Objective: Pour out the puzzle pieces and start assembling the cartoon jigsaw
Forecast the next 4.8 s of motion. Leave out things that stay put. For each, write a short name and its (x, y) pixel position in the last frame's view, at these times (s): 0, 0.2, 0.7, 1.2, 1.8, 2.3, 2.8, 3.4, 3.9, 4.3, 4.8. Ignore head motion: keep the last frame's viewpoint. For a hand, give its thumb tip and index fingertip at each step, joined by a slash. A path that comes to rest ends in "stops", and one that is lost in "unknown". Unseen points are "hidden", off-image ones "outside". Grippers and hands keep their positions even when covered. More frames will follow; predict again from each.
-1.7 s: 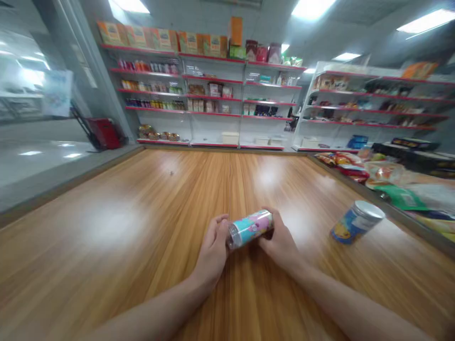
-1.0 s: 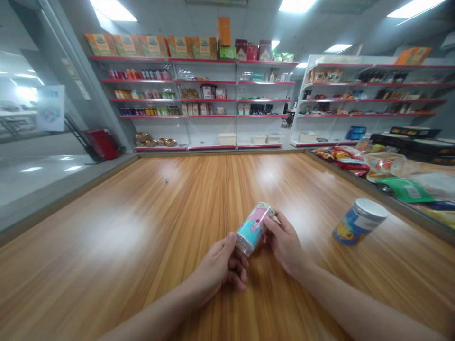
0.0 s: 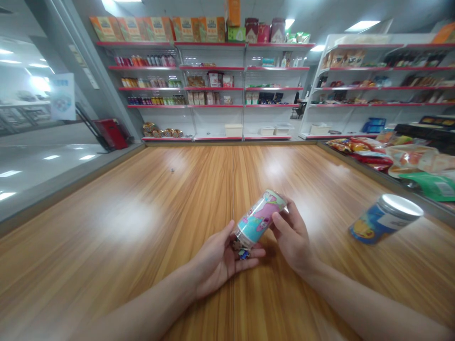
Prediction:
clear plastic jar: (259, 218) (261, 218) (267, 215) (267, 219) (272, 212) (268, 216) (267, 220) (264, 220) (264, 221) (267, 223) (267, 225)
cartoon picture sheet: (260, 217) (263, 216) (268, 214) (269, 218) (273, 211) (269, 215) (268, 219) (265, 219) (266, 221) (269, 222) (269, 225)
pile of jigsaw pieces: (243, 252) (242, 254) (242, 245) (238, 249) (249, 246) (252, 256) (245, 259) stops
left hand: (236, 221)/(254, 231) (235, 221)/(257, 234) (236, 222)/(256, 236) (239, 224)/(256, 230) (246, 232)/(251, 231) (244, 250)/(253, 241) (248, 245)/(251, 245) (241, 236)/(244, 239) (244, 246)/(247, 231) (228, 227)/(242, 230) (238, 224)/(236, 234)
right hand: (275, 213)/(276, 199) (276, 214)/(278, 196) (282, 209)/(280, 202) (285, 223)/(292, 196) (287, 207)/(287, 201) (281, 208)/(281, 200) (279, 223)/(288, 202) (277, 226)/(286, 197) (277, 229)/(286, 201) (280, 232)/(290, 208) (281, 241)/(287, 217)

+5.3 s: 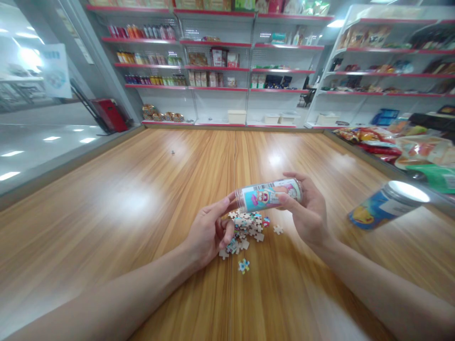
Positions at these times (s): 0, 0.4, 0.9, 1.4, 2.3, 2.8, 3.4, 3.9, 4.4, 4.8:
clear plastic jar: (269, 195) (266, 197) (264, 206) (266, 214) (295, 168) (295, 177) (317, 172) stops
cartoon picture sheet: (270, 195) (270, 197) (267, 207) (266, 215) (222, 190) (222, 191) (223, 191) (224, 192) (224, 191) (243, 209)
left hand: (231, 199)/(241, 196) (233, 207)/(239, 196) (234, 211)/(240, 203) (236, 217)/(238, 220) (216, 204)/(213, 199) (218, 205)/(214, 198) (218, 206)/(216, 199) (219, 204)/(216, 199) (219, 205)/(216, 200) (229, 210)/(232, 211)
right hand: (281, 195)/(286, 177) (280, 188)/(275, 186) (279, 204)/(277, 191) (279, 213)/(275, 200) (299, 176)/(312, 180) (300, 180)/(307, 172) (304, 181)/(318, 171) (303, 199)/(309, 191) (292, 198)/(283, 198) (269, 205)/(261, 209)

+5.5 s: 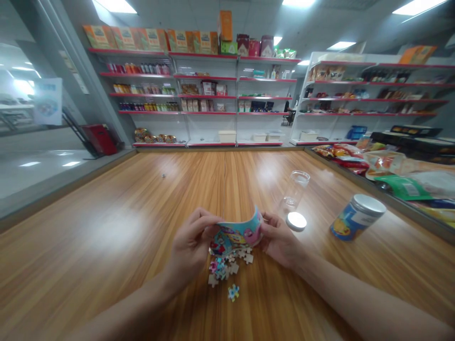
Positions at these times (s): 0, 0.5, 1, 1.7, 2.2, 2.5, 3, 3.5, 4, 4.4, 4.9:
clear plastic jar: (294, 191) (294, 191) (294, 191) (294, 191) (252, 185) (248, 185) (237, 185) stops
cartoon picture sheet: (239, 233) (237, 211) (234, 216) (220, 208) (221, 208) (224, 212) (240, 204) (241, 202) (240, 203) (239, 202) (239, 213)
left hand: (216, 227)/(225, 226) (221, 218)/(221, 211) (225, 223)/(224, 219) (212, 214)/(212, 207) (213, 215)/(213, 208) (216, 217)/(216, 212) (232, 207)/(231, 203) (227, 204)/(224, 196) (226, 207)/(223, 202) (226, 207)/(222, 200) (217, 216)/(225, 199)
right hand: (262, 226)/(255, 221) (253, 217)/(262, 218) (250, 222)/(252, 219) (288, 193)/(320, 172) (251, 204)/(257, 180) unknown

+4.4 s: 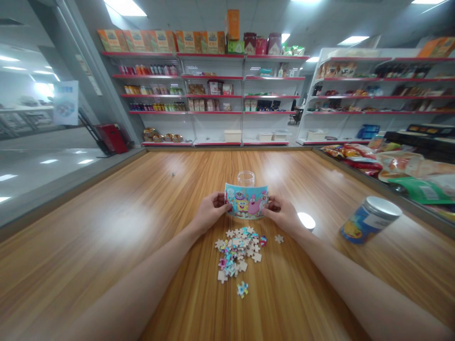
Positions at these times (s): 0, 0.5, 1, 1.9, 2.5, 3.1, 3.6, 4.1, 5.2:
clear plastic jar: (246, 183) (246, 183) (246, 183) (257, 176) (263, 173) (258, 184) (256, 186) (239, 182) (239, 184)
cartoon picture sheet: (246, 202) (246, 213) (246, 212) (231, 196) (240, 212) stops
silver jar lid: (306, 221) (306, 221) (306, 221) (306, 221) (306, 221) (306, 221) (306, 221) (306, 221) (281, 202)
left hand: (234, 206)/(230, 199) (225, 214)/(233, 198) (235, 219)/(238, 198) (222, 199)/(222, 194) (227, 210)/(229, 207) (233, 210)/(232, 199) (230, 219)/(250, 214) (233, 215)/(245, 217) (234, 215)/(243, 216)
right hand: (262, 210)/(262, 201) (269, 215)/(264, 199) (261, 219)/(259, 198) (244, 190)/(243, 180) (263, 170)/(266, 158) (251, 194)/(264, 168) (251, 194)/(256, 180) (234, 195)/(240, 185) (279, 206)/(275, 201)

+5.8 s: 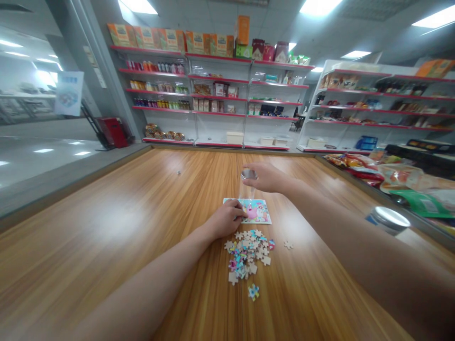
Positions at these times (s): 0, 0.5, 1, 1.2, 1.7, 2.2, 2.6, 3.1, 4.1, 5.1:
blue-labelled canister: (387, 222) (374, 233) (264, 188) stops
pile of jigsaw pieces: (248, 253) (248, 253) (248, 253) (248, 253) (248, 253) (257, 258) (254, 273) (254, 276) (249, 280) (252, 283)
left hand: (240, 217)/(250, 218) (241, 216)/(250, 218) (239, 217)/(253, 217) (241, 218)/(252, 217) (239, 212)/(247, 214) (255, 265)/(265, 240) (257, 257)/(256, 242) (256, 255)/(257, 246) (243, 252)/(249, 248) (248, 269)/(256, 264)
right hand: (245, 181)/(243, 171) (355, 197)/(373, 198) (264, 190)/(266, 180) (264, 193)/(260, 176) (276, 196)/(273, 185) (268, 261)/(253, 233) (269, 254)/(261, 250) (272, 263)/(261, 253) (268, 276)/(258, 264) (262, 273)/(259, 268)

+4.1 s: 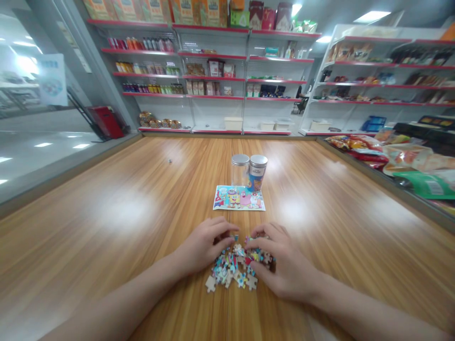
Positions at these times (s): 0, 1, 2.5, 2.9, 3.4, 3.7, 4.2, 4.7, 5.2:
pile of jigsaw pieces: (238, 265) (240, 269) (243, 287) (243, 287) (242, 289) (239, 292) stops
left hand: (233, 239)/(239, 234) (236, 256)/(245, 250) (239, 241)/(247, 239) (241, 246)/(247, 243) (242, 256)/(251, 255) (242, 260)/(250, 260) (241, 267)/(255, 265) (243, 270)/(257, 272) (250, 279)/(254, 279)
right hand: (257, 262)/(248, 251) (251, 259)/(248, 254) (258, 233)/(260, 242) (252, 253)/(254, 255) (258, 297)/(256, 280) (255, 297)/(252, 276) (257, 296)/(252, 277) (254, 298)/(254, 279) (252, 270)/(257, 270)

